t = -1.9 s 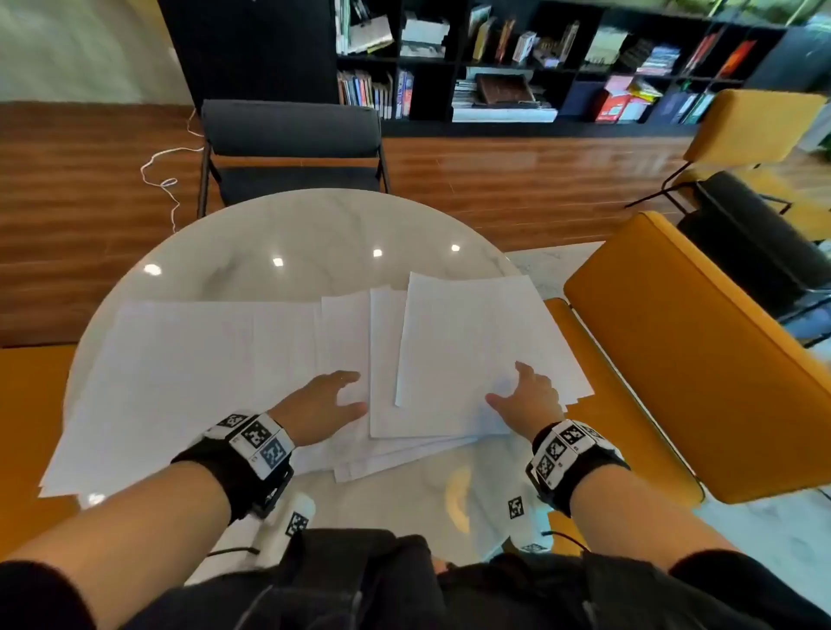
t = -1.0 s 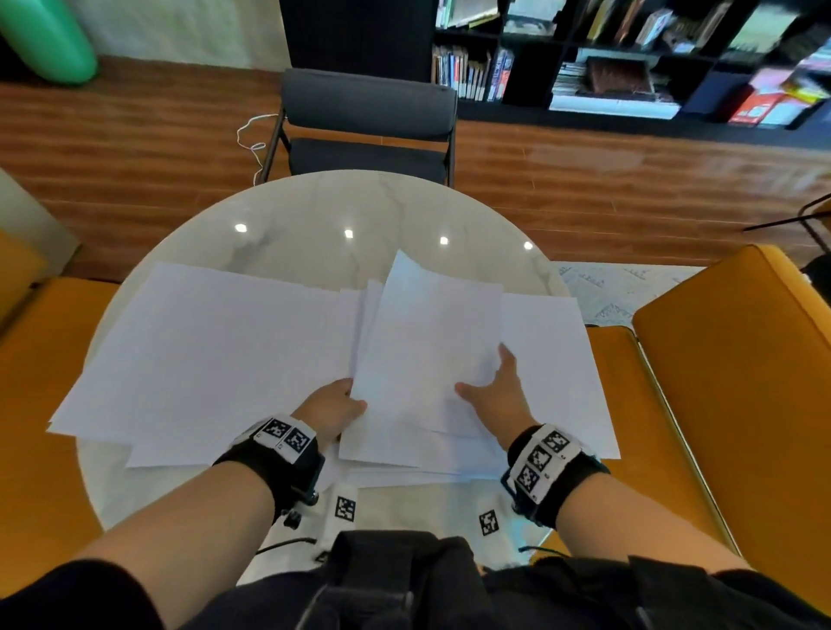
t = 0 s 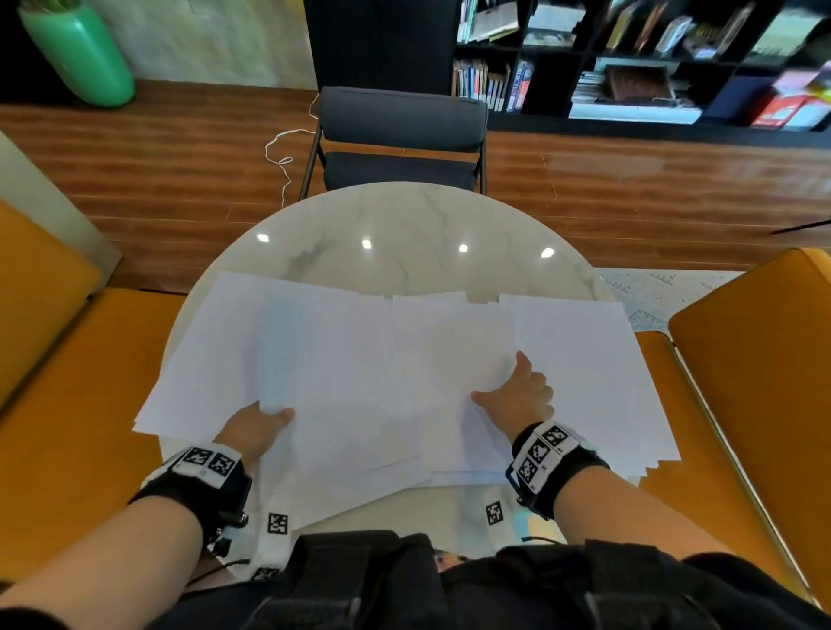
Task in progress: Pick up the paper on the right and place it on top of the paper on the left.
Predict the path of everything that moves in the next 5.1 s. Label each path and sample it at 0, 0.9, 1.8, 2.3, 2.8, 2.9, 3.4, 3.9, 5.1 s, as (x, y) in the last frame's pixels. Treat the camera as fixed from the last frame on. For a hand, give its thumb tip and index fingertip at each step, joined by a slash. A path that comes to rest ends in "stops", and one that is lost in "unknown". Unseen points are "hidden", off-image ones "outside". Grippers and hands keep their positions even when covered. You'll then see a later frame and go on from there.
stack of white paper: (340, 403) (335, 402) (325, 412) (303, 412) (296, 413) (294, 416) (282, 452) (283, 412) (261, 412)
left hand: (294, 409)/(285, 414) (285, 416)/(282, 417) (271, 405)/(269, 412) (244, 407)/(244, 416) (240, 407)/(238, 417) (239, 407)/(240, 417) (208, 376)/(206, 395) (239, 410)/(235, 413) (193, 422)/(193, 422)
right hand: (474, 393)/(525, 357) (536, 319)/(547, 310) (389, 402)/(411, 379) (407, 389)/(460, 366) (403, 386)/(420, 378) (424, 366)/(432, 359) (389, 356)/(400, 352) (323, 408)/(347, 399) (340, 385)/(363, 375)

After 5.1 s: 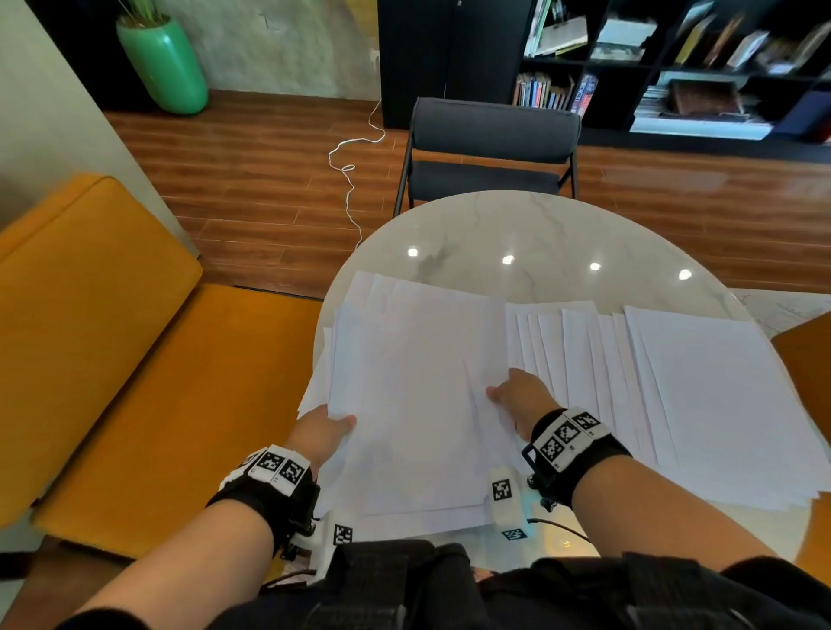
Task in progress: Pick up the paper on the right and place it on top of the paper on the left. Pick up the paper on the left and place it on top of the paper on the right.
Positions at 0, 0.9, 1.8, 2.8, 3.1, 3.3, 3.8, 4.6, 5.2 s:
stack of white paper: (413, 409) (432, 407) (581, 318) (565, 412) (569, 410) (568, 409) (567, 408) (540, 424) (566, 404)
bunch of white paper sheets: (721, 403) (721, 403) (721, 403) (721, 403) (721, 396) (722, 396) (722, 385) (632, 403) hidden
left hand: (355, 415)/(346, 415) (383, 374)/(360, 396) (566, 311)/(571, 304) (528, 412)/(508, 410) (529, 412)/(508, 410) (529, 412)/(507, 409) (529, 413)/(508, 411) (526, 403)/(504, 408) (534, 411)/(513, 409)
right hand: (491, 387)/(504, 379) (490, 408)/(496, 377) (674, 421)/(688, 398) (735, 442)/(808, 400) (744, 439)/(807, 409) (747, 440)/(813, 406) (756, 413)/(797, 403) (677, 445)/(691, 421) (668, 409)/(690, 389)

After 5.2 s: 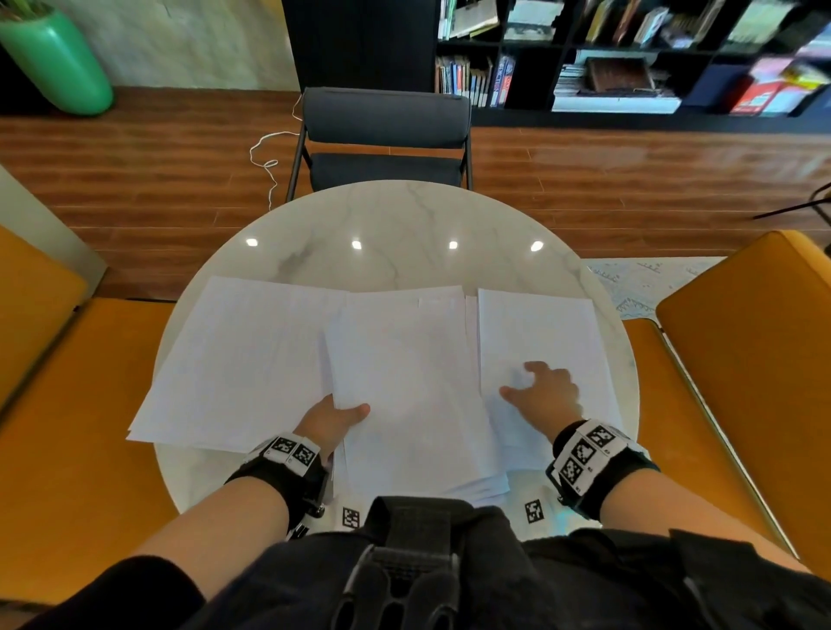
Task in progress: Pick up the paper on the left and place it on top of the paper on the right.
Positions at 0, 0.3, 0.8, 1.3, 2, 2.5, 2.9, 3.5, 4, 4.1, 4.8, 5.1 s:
stack of white paper: (409, 392) (408, 390) (409, 393) (410, 395) (408, 394) (394, 429) (411, 392) (358, 396) (341, 407) (343, 410) (319, 423) (334, 428)
bunch of white paper sheets: (543, 357) (543, 357) (541, 375) (533, 380) (582, 257) (465, 332) hidden hidden hidden hidden hidden hidden
bunch of white paper sheets: hidden hidden hidden hidden hidden hidden (522, 347) (496, 383) (481, 369) (483, 355) (442, 303) (406, 237)
left hand: (371, 404)/(361, 403) (370, 404)/(364, 404) (369, 403)/(359, 402) (368, 403)/(359, 405) (360, 402)/(350, 406) (342, 375)/(333, 401) (366, 386)/(341, 404) (300, 398)/(292, 401) (285, 410)/(273, 419) (284, 413)/(273, 420) (284, 416)/(278, 422) (285, 419)/(284, 425)
right hand: (501, 388)/(528, 366) (551, 411)/(610, 381) (553, 415)/(594, 402) (544, 400)/(576, 396) (585, 316)/(592, 309) (497, 366)/(504, 346) (479, 441)/(492, 375) (514, 414)/(567, 398) (530, 380)/(540, 379) (533, 361)/(542, 360) (475, 349)/(485, 329) (455, 303)/(459, 279)

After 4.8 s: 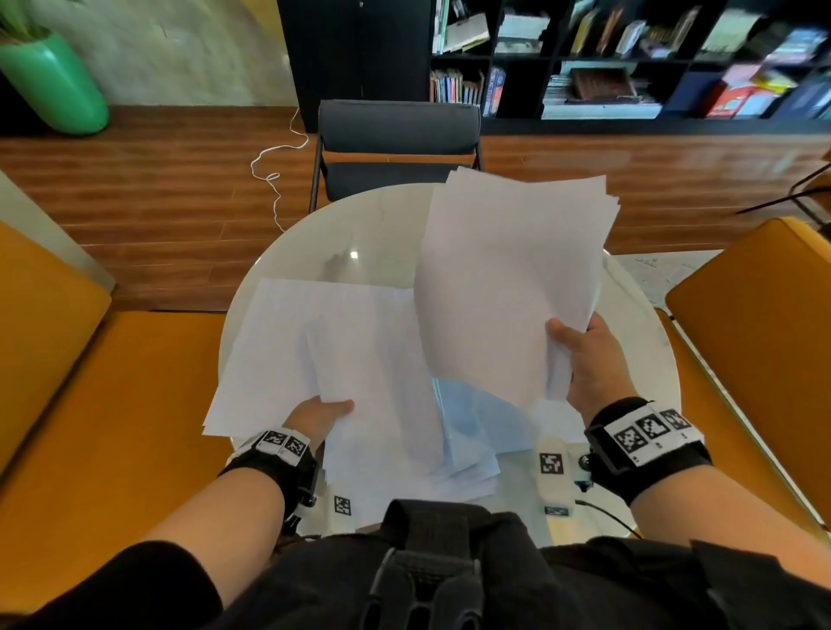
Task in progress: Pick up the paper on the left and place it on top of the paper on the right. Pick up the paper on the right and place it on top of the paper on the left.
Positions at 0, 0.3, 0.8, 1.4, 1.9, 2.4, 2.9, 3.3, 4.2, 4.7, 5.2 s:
stack of white paper: (387, 409) (401, 413) (407, 393) (382, 397) (356, 403) (362, 401) (356, 397) (358, 407) (377, 405) (365, 396) (407, 408)
bunch of white paper sheets: (509, 286) (478, 225) hidden hidden hidden hidden hidden hidden hidden hidden hidden
bunch of white paper sheets: hidden hidden (518, 347) (518, 347) (456, 355) (442, 348) (451, 224) (379, 173) hidden hidden hidden
bunch of white paper sheets: (266, 357) (266, 357) (266, 357) (266, 357) (266, 357) (266, 357) (266, 357) (266, 357) (266, 357) (266, 357) (290, 352)
left hand: (357, 402)/(346, 411) (357, 406)/(351, 413) (331, 360)/(330, 398) (331, 394)/(322, 401) (311, 399)/(299, 413) (310, 398)/(295, 410) (307, 400)/(295, 410) (306, 400)/(300, 411) (298, 389)/(284, 403) (309, 396)/(298, 388) (266, 389)/(233, 362)
right hand: (545, 325)/(549, 308) (529, 283)/(530, 261) (477, 412)/(498, 379) (540, 390)/(595, 366) (493, 394)/(538, 375) (522, 363)/(527, 367) (547, 272)/(539, 264) (486, 267)/(481, 246) (458, 414)/(458, 392) (430, 392)/(454, 370) (448, 406)/(458, 402)

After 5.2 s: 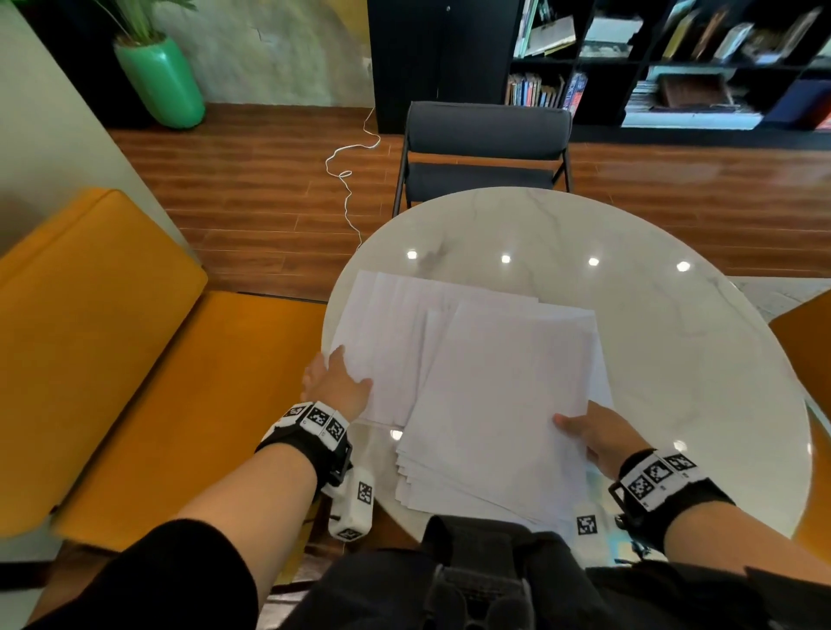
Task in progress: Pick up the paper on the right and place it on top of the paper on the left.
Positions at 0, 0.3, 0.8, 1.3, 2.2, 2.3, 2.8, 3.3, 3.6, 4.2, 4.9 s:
stack of white paper: (500, 413) (503, 416) (503, 414) (503, 421) (516, 391) (533, 391) (541, 399) (542, 398) (541, 401) (525, 400) (597, 411)
bunch of white paper sheets: (379, 344) (382, 343) (387, 314) (410, 267) hidden hidden hidden hidden hidden hidden hidden
bunch of white paper sheets: hidden hidden hidden hidden (409, 329) (416, 347) (436, 348) (417, 278) (404, 209) hidden hidden
left hand: (369, 377)/(338, 348) (352, 369)/(325, 350) (328, 345)/(328, 339) (356, 318)/(349, 305) (417, 385)/(396, 359) (406, 377)/(377, 353) (429, 383)/(417, 375) (364, 318)/(366, 310) (357, 273)/(346, 264) (451, 376)/(421, 356) (464, 373)/(435, 356)
right hand: (547, 416)/(553, 413) (553, 419)/(556, 412) (551, 417)/(559, 413) (553, 418)/(559, 413) (553, 409)/(555, 392) (568, 411)/(570, 397) (580, 420)/(584, 410) (578, 419)/(583, 409) (581, 417)/(583, 409) (596, 382)/(593, 398) (639, 431)/(637, 425)

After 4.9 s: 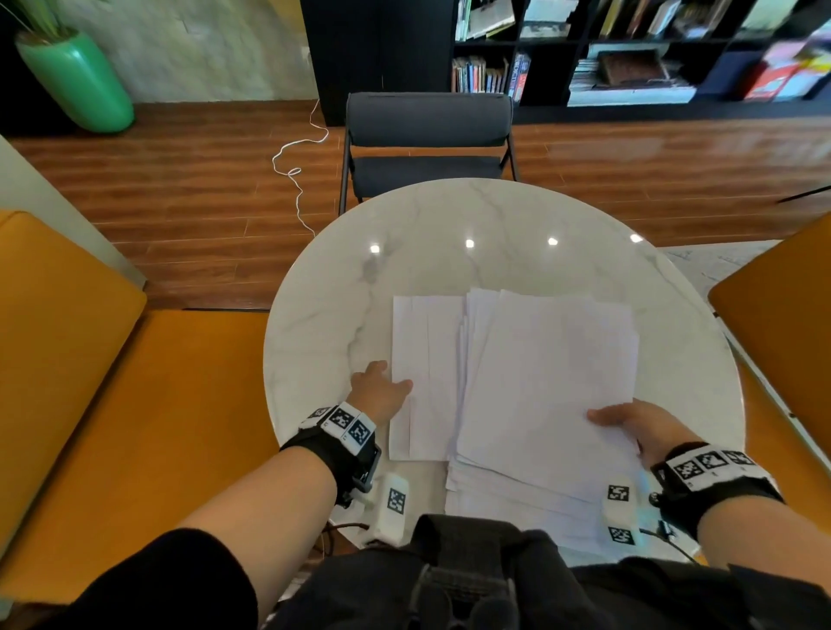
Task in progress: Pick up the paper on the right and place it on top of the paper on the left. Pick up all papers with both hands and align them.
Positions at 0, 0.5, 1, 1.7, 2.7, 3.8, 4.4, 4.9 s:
stack of white paper: (545, 403) (547, 403) (573, 407) (562, 418) (588, 342) (597, 327) (602, 346) (592, 300)
bunch of white paper sheets: (426, 374) (446, 364) (444, 246) hidden hidden hidden hidden hidden
left hand: (411, 380)/(383, 363) (454, 397)/(440, 395) (394, 291)/(384, 290) (481, 389)/(437, 370) (538, 346)/(516, 341) (541, 266)/(519, 219) (526, 280)/(519, 254) (509, 270)/(499, 226)
right hand: (585, 419)/(584, 412) (587, 424)/(591, 413) (612, 424)/(617, 415) (638, 389)/(637, 414) (644, 387)/(624, 357) (650, 296)/(678, 251) (670, 292)/(688, 265) (645, 287)/(672, 246)

